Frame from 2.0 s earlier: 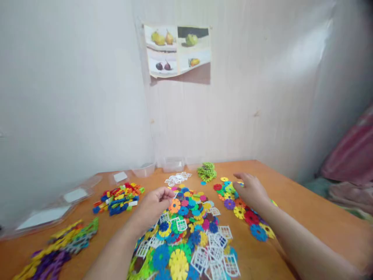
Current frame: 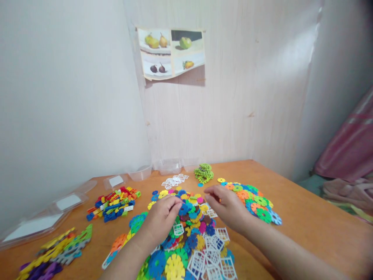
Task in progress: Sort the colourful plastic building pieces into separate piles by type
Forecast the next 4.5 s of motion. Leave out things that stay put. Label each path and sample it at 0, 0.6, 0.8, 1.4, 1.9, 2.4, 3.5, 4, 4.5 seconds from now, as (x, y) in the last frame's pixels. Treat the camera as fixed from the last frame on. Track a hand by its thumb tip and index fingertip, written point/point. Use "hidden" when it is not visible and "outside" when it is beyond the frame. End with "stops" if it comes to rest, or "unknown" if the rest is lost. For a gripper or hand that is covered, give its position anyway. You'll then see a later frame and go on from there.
blue snowflake disc: (184, 208) (227, 183) (237, 182) (236, 187) hidden hidden hidden hidden hidden
blue snowflake disc: hidden hidden hidden (167, 208) (167, 207) (187, 209) hidden hidden hidden
left hand: (182, 203)/(184, 210) (179, 202)/(182, 203) (179, 205)/(182, 205) (164, 203)/(164, 204) (167, 209)/(166, 208) (184, 209)/(187, 201) (170, 204)/(172, 204) (170, 208)/(172, 208) (176, 200)/(178, 197)
right hand: (208, 197)/(205, 194) (232, 183)/(229, 182) (243, 182)/(240, 180) (240, 182)/(239, 179) (219, 189)/(217, 192) (200, 210)/(194, 204) (231, 184)/(231, 185) (230, 190)/(228, 187) (211, 195)/(208, 191)

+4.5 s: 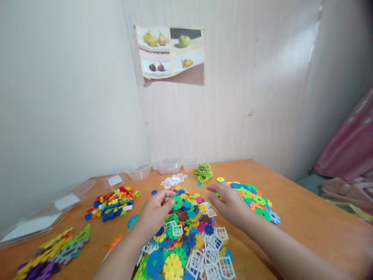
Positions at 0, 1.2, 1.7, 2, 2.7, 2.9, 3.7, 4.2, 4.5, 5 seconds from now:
green snowflake disc: (177, 203) (236, 183) hidden hidden hidden hidden hidden hidden hidden hidden
grey notched building strip: hidden hidden hidden hidden hidden hidden (171, 200) (171, 203) (166, 199) (136, 189)
left hand: (175, 200)/(177, 196) (162, 205)/(168, 204) (177, 205)/(180, 209) (176, 206)/(181, 205) (179, 212)/(181, 207) (181, 212)/(178, 209) (168, 193)/(169, 196) (170, 197)/(170, 201) (164, 194)/(165, 195) (132, 188)/(131, 185)
right hand: (210, 194)/(207, 190) (235, 184)/(236, 180) (218, 188)/(217, 189) (217, 189)/(215, 191) (213, 194)/(212, 199) (211, 196)/(212, 202) (210, 197)/(211, 203) (211, 198)/(212, 204) (211, 198)/(213, 205) (210, 195)/(208, 196)

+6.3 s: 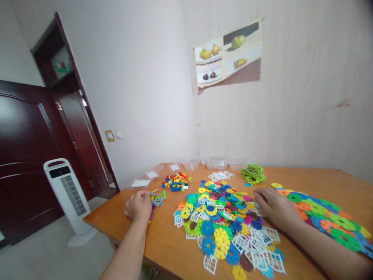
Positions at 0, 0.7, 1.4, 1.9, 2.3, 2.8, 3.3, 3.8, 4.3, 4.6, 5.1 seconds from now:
teal green snowflake disc: hidden hidden (192, 197) (192, 197) (194, 199) (207, 201) (212, 203) (230, 206) (282, 190) hidden hidden
left hand: (148, 192)/(147, 193) (146, 186)/(146, 185) (185, 173)/(185, 173) (185, 179)/(185, 184) (198, 194)/(192, 194) (210, 193)/(209, 190) (212, 199)/(214, 194) (231, 197)/(228, 183) (214, 182)/(211, 181) (209, 182)/(207, 182) (206, 183)/(205, 185)
right hand: (256, 195)/(255, 197) (255, 195)/(254, 197) (258, 192)/(254, 193) (254, 203)/(255, 211) (253, 202)/(255, 210) (251, 202)/(252, 210) (244, 206)/(244, 213) (233, 209)/(230, 203) (296, 192)/(289, 191) (289, 192)/(284, 189) (292, 195)/(284, 191)

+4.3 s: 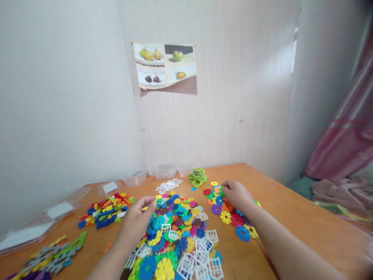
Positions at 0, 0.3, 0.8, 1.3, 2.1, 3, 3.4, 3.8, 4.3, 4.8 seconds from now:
light blue snowflake disc: (159, 222) (159, 222) (159, 222) (159, 222) (157, 221) (195, 205) (222, 193) hidden hidden hidden
left hand: (158, 202)/(156, 199) (153, 202)/(152, 202) (150, 204)/(149, 206) (146, 205)/(146, 209) (159, 220)/(158, 217) (171, 211)/(170, 206) (154, 204)/(152, 206) (158, 217)/(161, 214) (148, 225)/(154, 218) (152, 205)/(152, 208)
right hand: (226, 189)/(223, 189) (223, 191)/(220, 188) (225, 192)/(220, 190) (221, 194)/(216, 191) (202, 204)/(199, 201) (193, 211)/(194, 201) (222, 192)/(224, 188) (215, 194)/(215, 189) (209, 197)/(208, 194) (203, 201)/(199, 196)

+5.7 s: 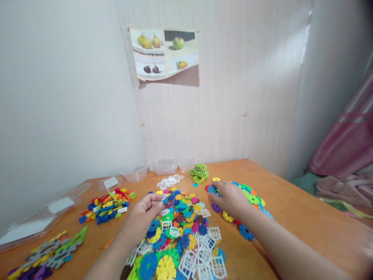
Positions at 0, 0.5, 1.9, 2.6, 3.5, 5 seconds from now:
blue snowflake disc: (212, 191) (227, 187) hidden hidden hidden hidden
blue snowflake disc: hidden hidden (173, 221) (215, 189) (221, 191) hidden
left hand: (164, 202)/(163, 200) (156, 204)/(155, 205) (171, 212)/(171, 212) (160, 201)/(160, 201) (143, 220)/(145, 214) (164, 201)/(162, 197)
right hand: (212, 192)/(213, 190) (226, 186)/(226, 182) (181, 235)/(176, 212) (215, 190)/(218, 188) (218, 190)/(218, 185) (222, 185)/(226, 183)

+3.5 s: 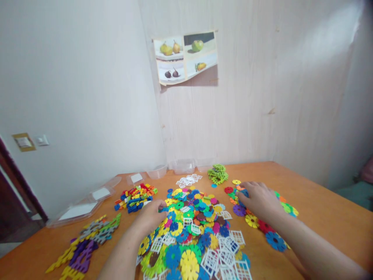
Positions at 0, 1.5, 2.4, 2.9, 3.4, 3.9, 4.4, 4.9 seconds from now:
blue snowflake disc: hidden (246, 186) (261, 187) hidden hidden hidden hidden hidden
left hand: (166, 214)/(167, 208) (186, 198)/(184, 194) (172, 192)/(170, 192) (169, 211)/(168, 212) (171, 218)/(171, 215) (173, 218)/(171, 216) (163, 198)/(164, 203) (162, 192)/(166, 197)
right hand: (240, 192)/(240, 187) (244, 187)/(248, 185) (258, 188)/(261, 187) (236, 191)/(240, 196) (226, 201)/(227, 204) (221, 208)/(223, 211) (210, 206)/(207, 205) (174, 191)/(175, 194)

